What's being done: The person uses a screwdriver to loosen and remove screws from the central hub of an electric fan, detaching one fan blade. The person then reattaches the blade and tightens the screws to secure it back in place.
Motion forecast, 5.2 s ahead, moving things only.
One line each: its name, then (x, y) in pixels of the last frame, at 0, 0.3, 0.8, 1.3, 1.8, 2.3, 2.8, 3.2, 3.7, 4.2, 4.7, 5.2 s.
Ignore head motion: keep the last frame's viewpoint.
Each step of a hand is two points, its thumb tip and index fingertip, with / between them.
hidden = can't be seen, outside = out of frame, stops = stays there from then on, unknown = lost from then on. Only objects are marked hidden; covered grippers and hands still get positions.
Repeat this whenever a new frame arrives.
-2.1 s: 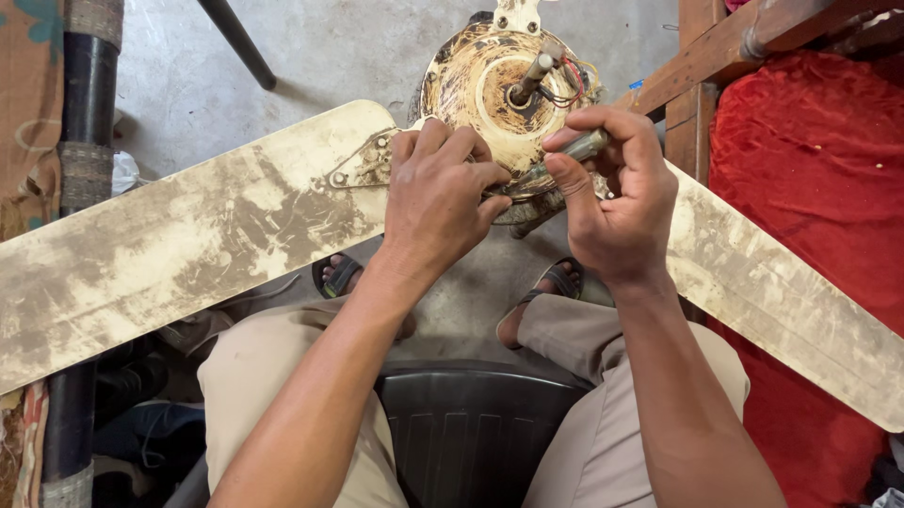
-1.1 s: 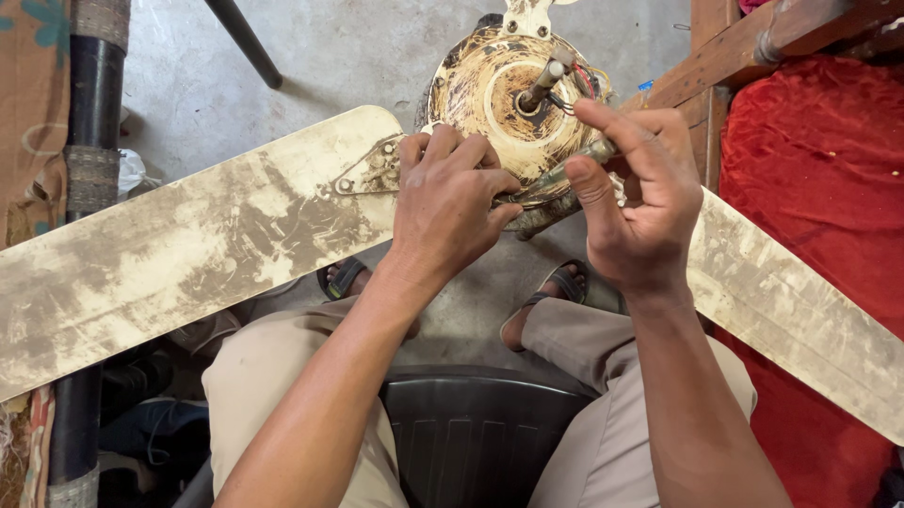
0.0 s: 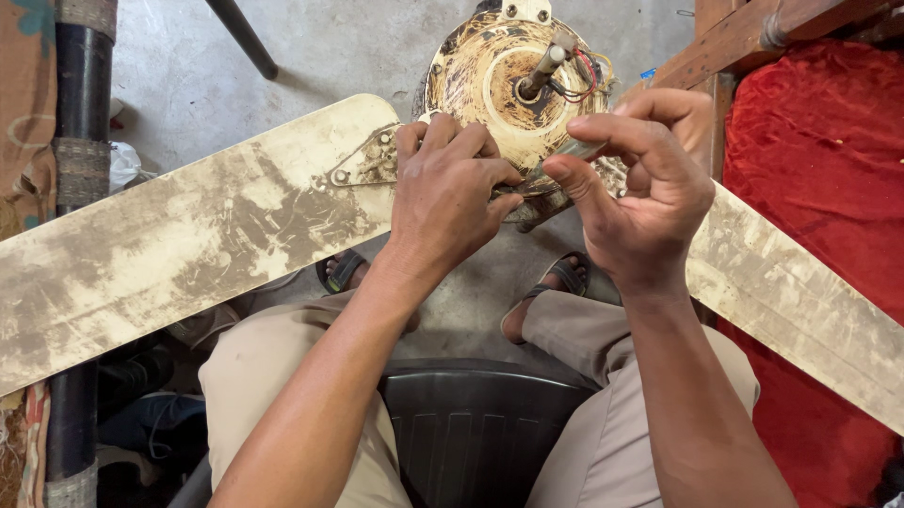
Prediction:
right hand: (547, 170)/(581, 128) (566, 153)/(623, 106) (564, 165)/(615, 129) (588, 156)/(613, 139) (617, 166)/(625, 132) (556, 165)/(580, 123) (578, 149)/(620, 115) (564, 165)/(621, 147) (586, 155)/(601, 130) (570, 150)/(611, 127) (555, 167)/(628, 135) (547, 181)/(618, 152)

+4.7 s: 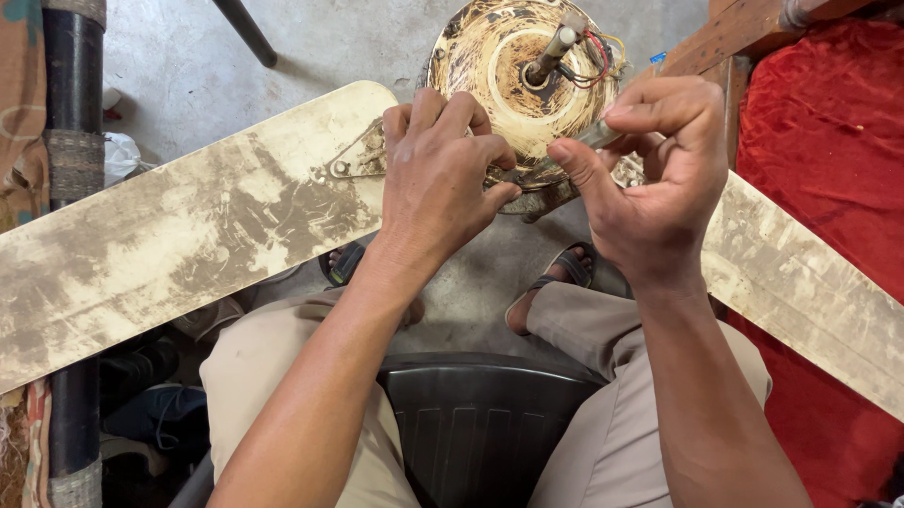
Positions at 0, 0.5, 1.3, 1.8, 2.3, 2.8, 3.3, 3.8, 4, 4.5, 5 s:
translucent green-handled screwdriver: (554, 159) (558, 154) (564, 159) (564, 146) (566, 144) (569, 146) (571, 163) (570, 153) (568, 149) (571, 141) (568, 140)
right hand: (554, 150)/(629, 114) (546, 164)/(619, 132) (555, 153)/(619, 129) (544, 149)/(612, 117) (549, 148)/(601, 122) (564, 147)/(622, 119) (585, 164)/(600, 143) (561, 142)/(628, 88) (563, 142)/(636, 98) (580, 132)/(619, 93) (595, 133)/(621, 110)

